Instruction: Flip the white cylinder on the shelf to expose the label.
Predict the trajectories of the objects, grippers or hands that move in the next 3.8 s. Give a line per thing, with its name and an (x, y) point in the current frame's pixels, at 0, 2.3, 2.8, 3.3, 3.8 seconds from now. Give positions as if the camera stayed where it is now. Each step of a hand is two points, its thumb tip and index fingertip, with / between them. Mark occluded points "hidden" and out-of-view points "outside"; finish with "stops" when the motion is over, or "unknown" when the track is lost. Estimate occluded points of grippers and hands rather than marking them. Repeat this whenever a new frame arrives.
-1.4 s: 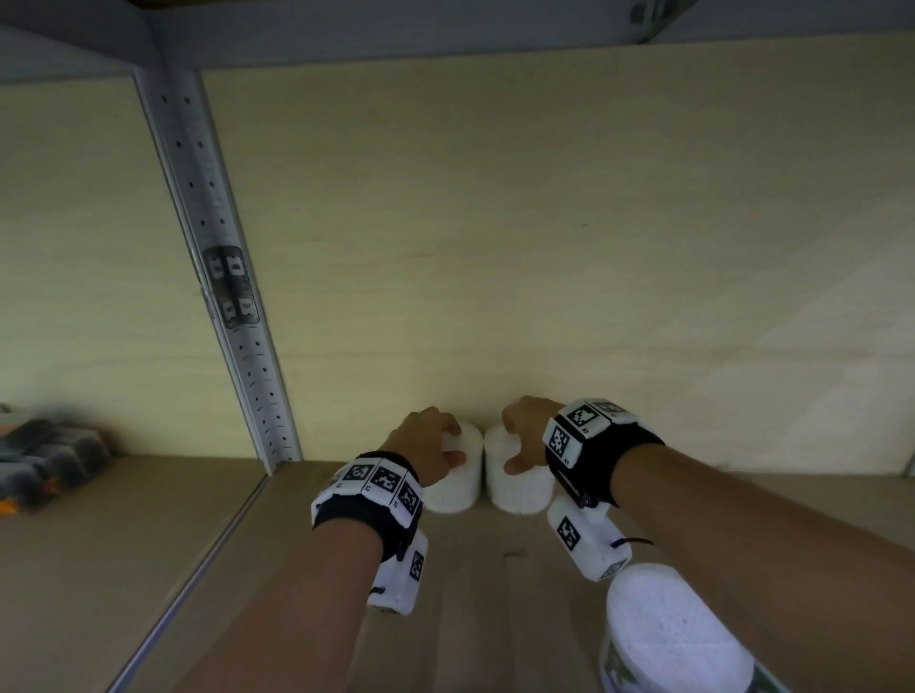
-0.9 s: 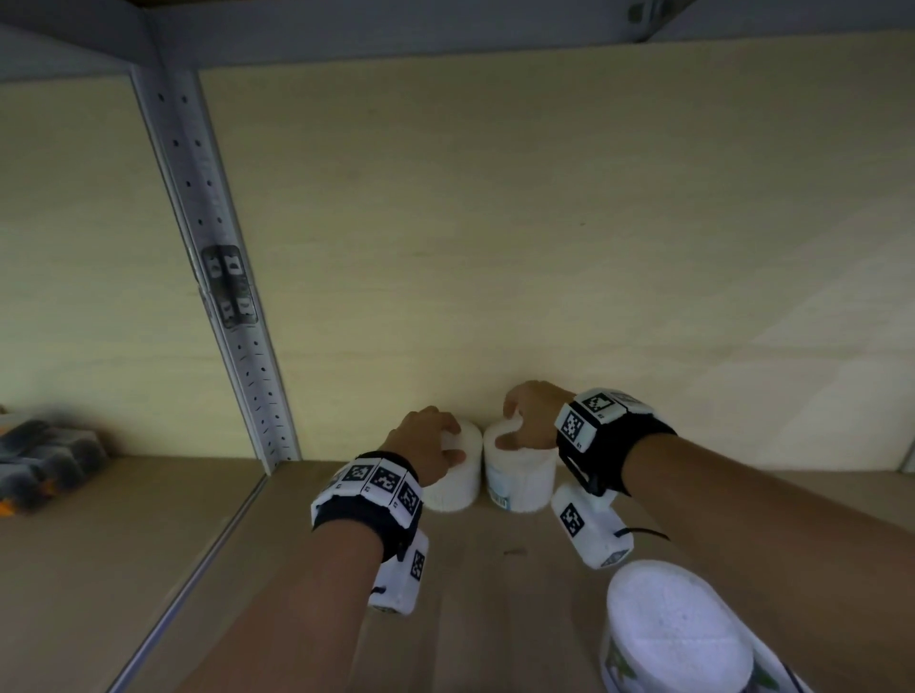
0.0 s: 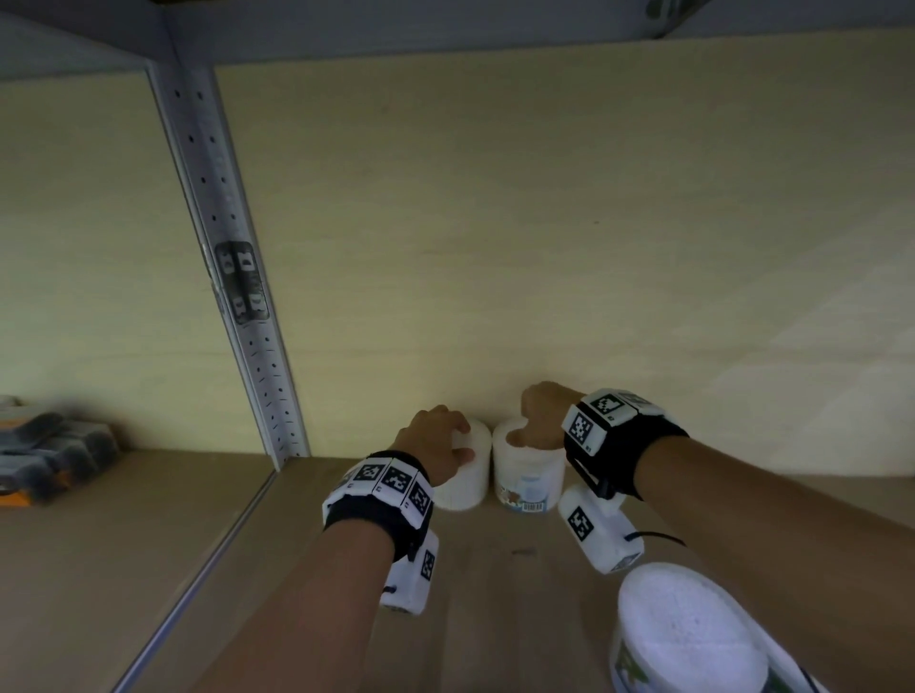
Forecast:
left hand: (472, 448)/(467, 426) (468, 439)/(455, 422) (438, 452)/(473, 436) (473, 437)/(458, 424) (459, 429)/(460, 411)

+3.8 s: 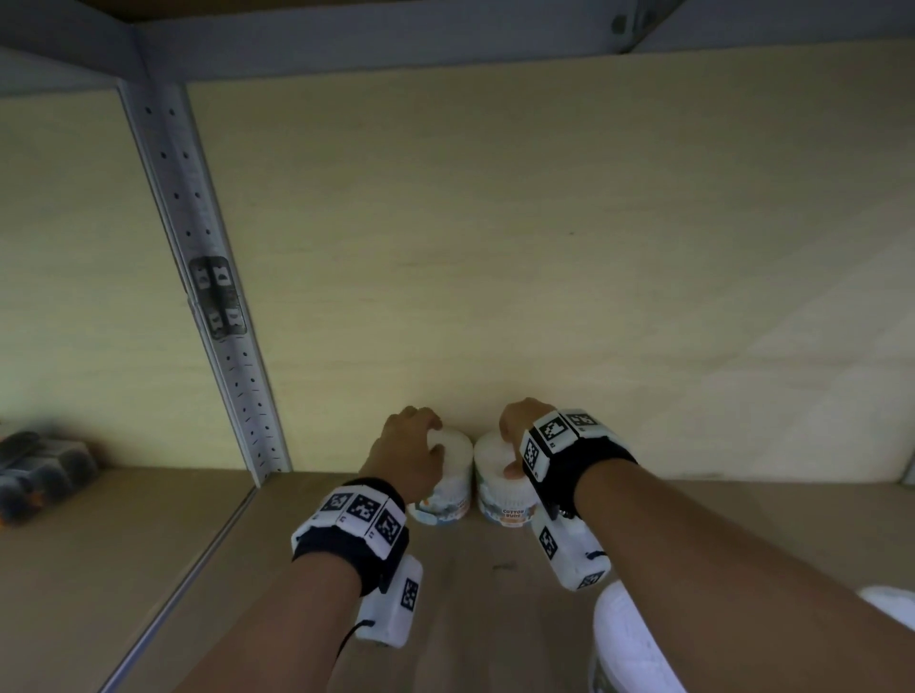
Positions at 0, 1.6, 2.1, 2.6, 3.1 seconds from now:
white cylindrical container with label: (445, 480) (440, 494) (414, 602) (411, 691) outside
white cylindrical container with label: (505, 481) hidden (503, 607) (509, 648) (535, 690)
left hand: (440, 441)/(441, 423) (452, 473)/(452, 447) (435, 580)/(433, 530) outside/(429, 623) (464, 650)/(462, 591)

